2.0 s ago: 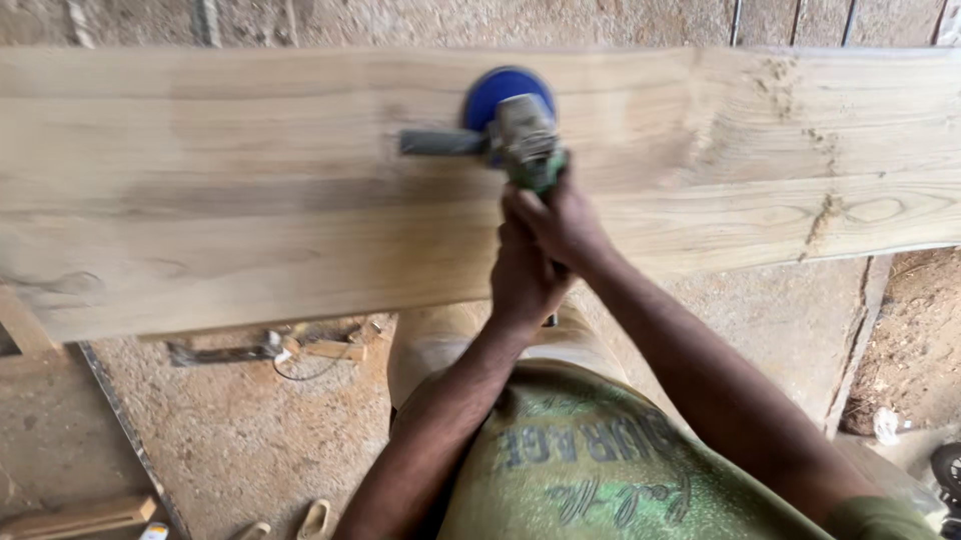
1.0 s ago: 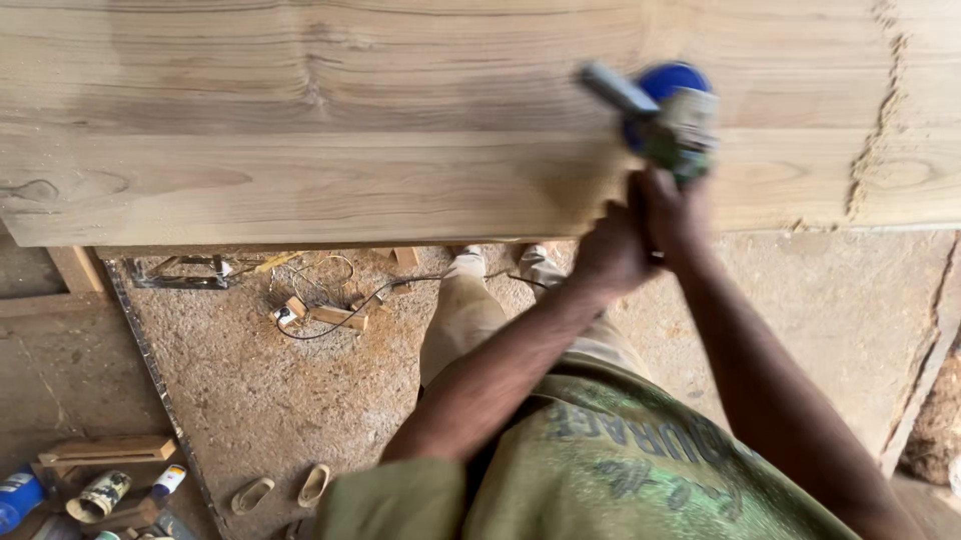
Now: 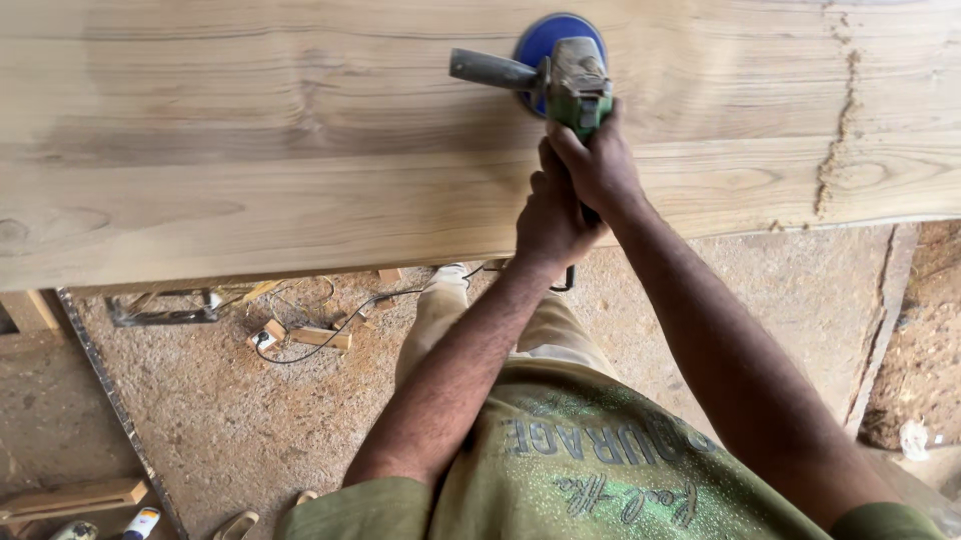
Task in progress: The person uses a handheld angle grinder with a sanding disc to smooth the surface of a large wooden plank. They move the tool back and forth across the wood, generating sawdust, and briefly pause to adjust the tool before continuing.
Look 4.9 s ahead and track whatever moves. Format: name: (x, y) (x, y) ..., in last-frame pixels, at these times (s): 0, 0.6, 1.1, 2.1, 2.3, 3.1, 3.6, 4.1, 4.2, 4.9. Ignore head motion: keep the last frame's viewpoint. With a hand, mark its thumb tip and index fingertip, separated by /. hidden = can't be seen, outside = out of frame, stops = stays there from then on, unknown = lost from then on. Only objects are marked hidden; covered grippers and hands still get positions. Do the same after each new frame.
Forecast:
angle grinder with blue sanding disc: (575, 81) (779, 122) (397, 107) (616, 153) (486, 165) (661, 135) (830, 167) (491, 194) (455, 206) (759, 186)
left hand: (621, 201)/(550, 135) (746, 237)/(719, 152) (497, 221)/(422, 172) (623, 268)/(583, 210) (545, 278)/(489, 231) (710, 244)/(642, 184) (806, 274)/(769, 194) (572, 288)/(513, 241) (556, 288)/(479, 250) (776, 300)/(732, 233)
right hand: (555, 129)/(607, 98) (746, 144)/(762, 137) (400, 163)/(445, 121) (595, 191)/(619, 176) (478, 223)/(517, 191) (637, 181)/(681, 154) (798, 192)/(805, 179) (496, 249)/(529, 205) (462, 258)/(495, 203) (732, 228)/(764, 211)

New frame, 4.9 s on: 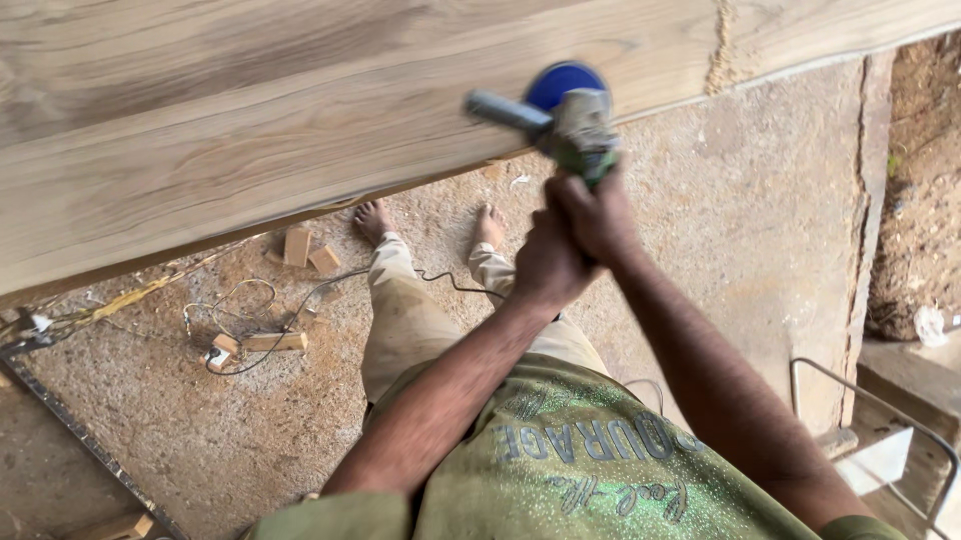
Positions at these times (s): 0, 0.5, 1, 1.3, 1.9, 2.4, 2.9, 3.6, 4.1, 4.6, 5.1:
angle grinder with blue sanding disc: (580, 127) (612, 129) (166, 232) (297, 169) (586, 75) (638, 77) (266, 210) (657, 82) (480, 75) (243, 174) (550, 147)
left hand: (617, 250)/(561, 186) (617, 260)/(572, 185) (271, 292)/(268, 246) (409, 259)/(331, 223) (654, 191)/(584, 135) (648, 204)/(595, 136) (386, 264)/(324, 237) (668, 215)/(619, 146) (528, 180)/(475, 147) (368, 240)/(293, 222) (610, 261)/(547, 208)
right hand: (562, 180)/(602, 152) (588, 168)/(613, 148) (198, 282)/(233, 202) (314, 228)/(355, 167) (576, 130)/(614, 98) (616, 117)/(651, 95) (295, 254)/(328, 192) (632, 129)/(665, 104) (467, 123)/(506, 99) (270, 232)/(302, 163) (538, 205)/(581, 172)

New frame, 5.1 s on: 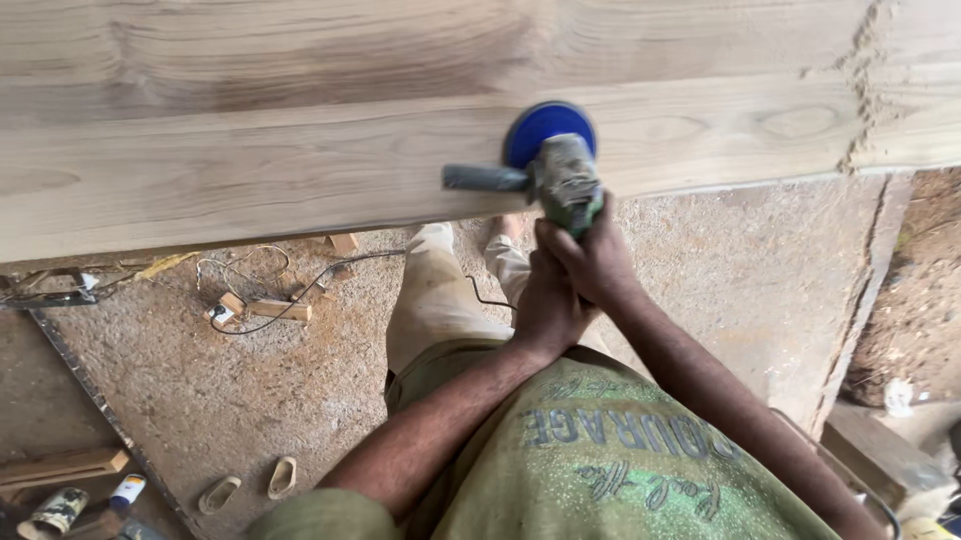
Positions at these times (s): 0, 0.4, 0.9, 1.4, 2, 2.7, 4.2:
angle grinder with blue sanding disc: (563, 171) (666, 122) (281, 135) (632, 65) (479, 75) (306, 67) (774, 41)
left hand: (613, 289)/(555, 230) (662, 240)/(614, 160) (406, 230)/(340, 194) (657, 193)/(611, 149) (523, 188)/(480, 144) (373, 171)/(341, 130) (758, 174)/(719, 86)
right hand: (546, 227)/(591, 198) (638, 154)/(670, 141) (304, 196)/(337, 139) (613, 116)/(651, 97) (475, 140)/(510, 114) (315, 137)/(364, 82) (744, 77)/(776, 57)

